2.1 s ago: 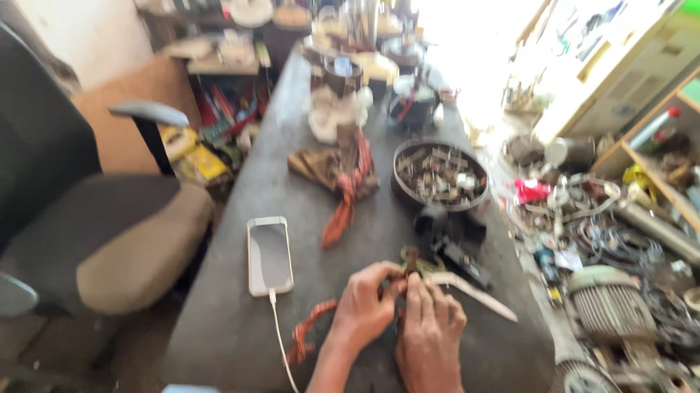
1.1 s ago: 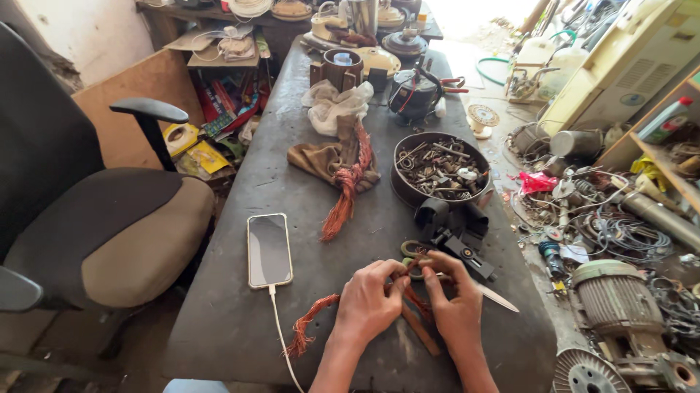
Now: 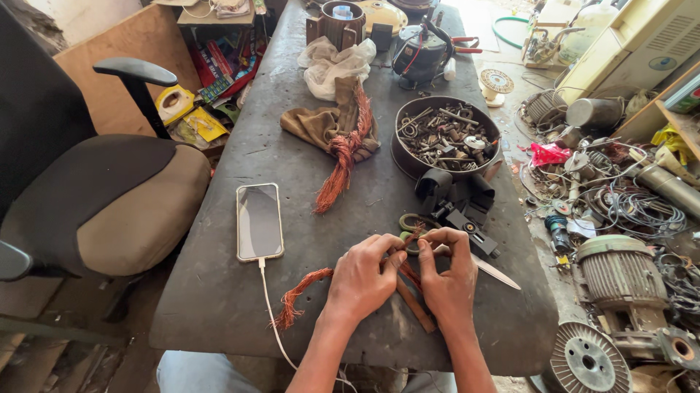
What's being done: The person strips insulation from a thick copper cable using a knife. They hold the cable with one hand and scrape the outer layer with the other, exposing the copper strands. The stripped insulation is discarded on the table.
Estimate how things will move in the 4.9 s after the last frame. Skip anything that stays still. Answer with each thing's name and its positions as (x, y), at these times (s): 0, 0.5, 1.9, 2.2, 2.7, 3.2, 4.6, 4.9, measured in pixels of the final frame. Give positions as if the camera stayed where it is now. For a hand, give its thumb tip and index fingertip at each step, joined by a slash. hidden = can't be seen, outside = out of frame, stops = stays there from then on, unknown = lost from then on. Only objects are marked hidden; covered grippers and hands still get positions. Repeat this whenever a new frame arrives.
left hand: (402, 254)/(400, 247) (401, 247)/(397, 244) (403, 246)/(398, 245) (407, 251)/(402, 245) (407, 252)/(402, 247) (400, 250)/(398, 250) (392, 258)/(394, 229) (393, 256)/(394, 230)
right hand: (422, 242)/(434, 237) (417, 256)/(432, 252) (420, 280)/(416, 269) (436, 280)/(445, 264) (432, 274)/(445, 264) (407, 270)/(409, 254) (397, 253)/(403, 231) (407, 252)/(419, 242)

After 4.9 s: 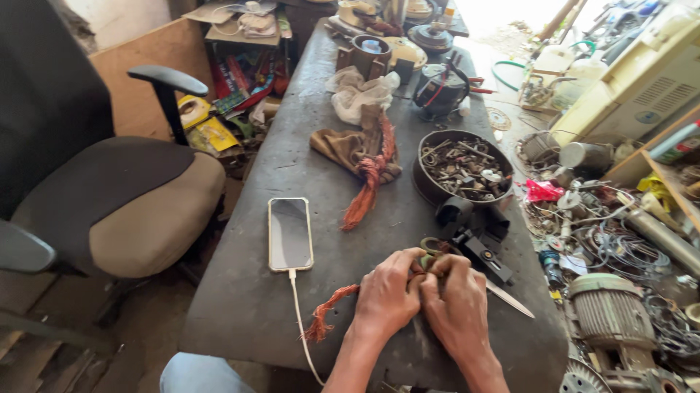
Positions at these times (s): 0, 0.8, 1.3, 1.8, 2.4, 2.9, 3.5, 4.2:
left hand: (417, 276)/(420, 252) (418, 276)/(418, 256) (424, 277)/(424, 262) (427, 276)/(423, 271) (428, 276)/(423, 271) (427, 272)/(423, 267) stops
right hand: (430, 274)/(442, 266) (428, 278)/(436, 267) (448, 278)/(455, 271) (464, 297)/(477, 291) (449, 267)/(458, 248) (451, 271)/(459, 269) (447, 273)/(466, 256) (440, 275)/(445, 273)

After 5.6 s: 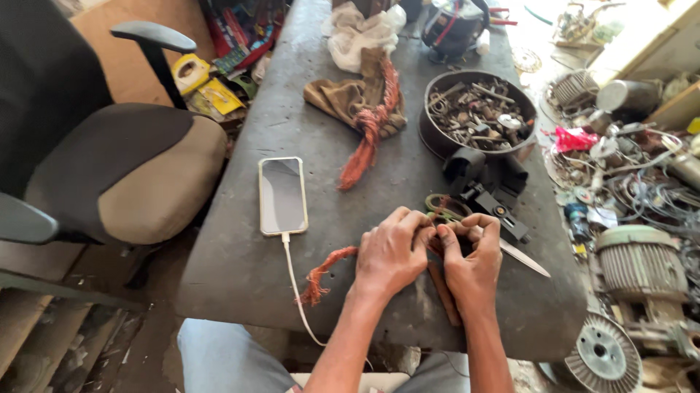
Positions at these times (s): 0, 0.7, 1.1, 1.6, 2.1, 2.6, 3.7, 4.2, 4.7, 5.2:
right hand: (441, 226)/(462, 222) (451, 232)/(472, 224) (454, 254)/(479, 248) (470, 242)/(488, 235) (455, 231)/(464, 218) (463, 244)/(468, 244) (457, 244)/(475, 236) (482, 262)/(497, 255) (446, 218)/(464, 212) (457, 229)/(467, 217)

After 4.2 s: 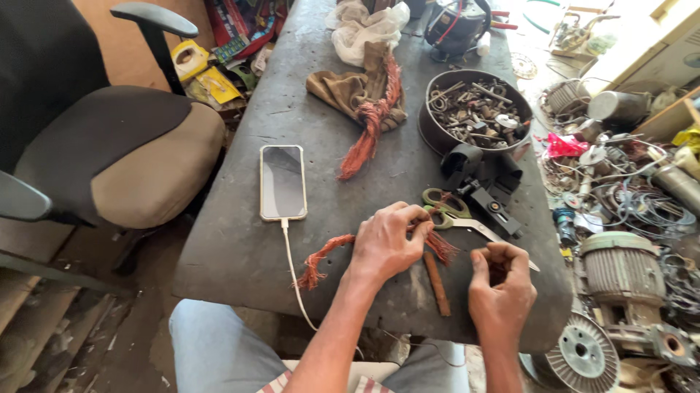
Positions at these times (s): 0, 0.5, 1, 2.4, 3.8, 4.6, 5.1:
right hand: (477, 253)/(491, 247) (444, 209)/(461, 203) (454, 221)/(463, 209) (470, 258)/(466, 249) (444, 222)/(466, 218) (447, 230)/(466, 219) (468, 234)/(498, 227)

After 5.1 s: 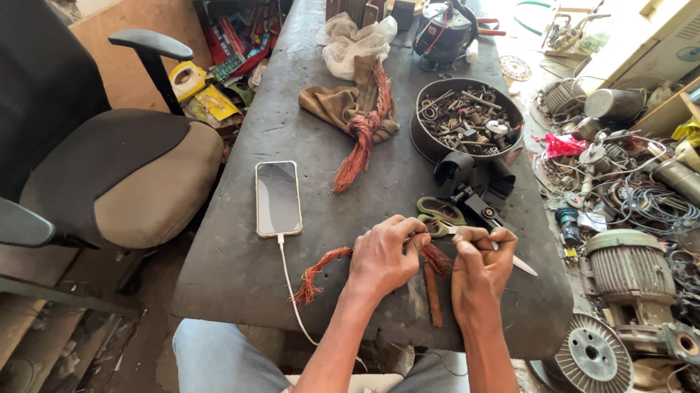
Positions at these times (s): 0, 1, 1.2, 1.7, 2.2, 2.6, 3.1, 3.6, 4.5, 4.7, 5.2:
right hand: (463, 244)/(493, 235) (459, 261)/(487, 261) (480, 257)/(502, 253) (444, 222)/(461, 215) (449, 234)/(469, 228) (444, 241)/(462, 228) (438, 239)/(453, 221) (477, 235)/(498, 227) (457, 265)/(456, 257) (477, 262)/(478, 256) (440, 227)/(462, 212)

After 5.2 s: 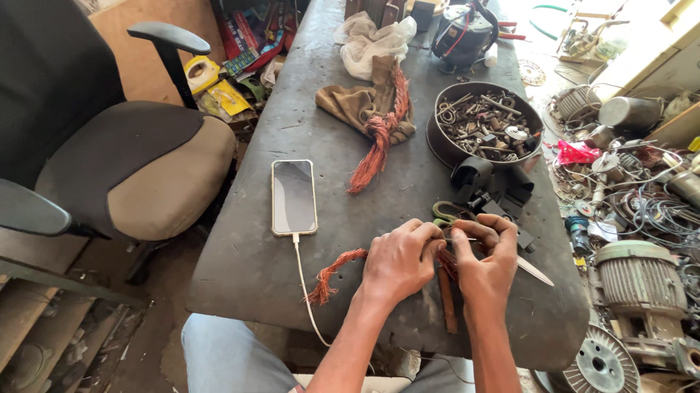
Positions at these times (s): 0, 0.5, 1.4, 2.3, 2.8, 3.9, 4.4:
right hand: (456, 231)/(478, 218) (461, 244)/(488, 235) (470, 236)/(483, 219) (460, 243)/(465, 235) (476, 259)/(480, 254) (466, 236)/(483, 224) (472, 260)/(484, 253)

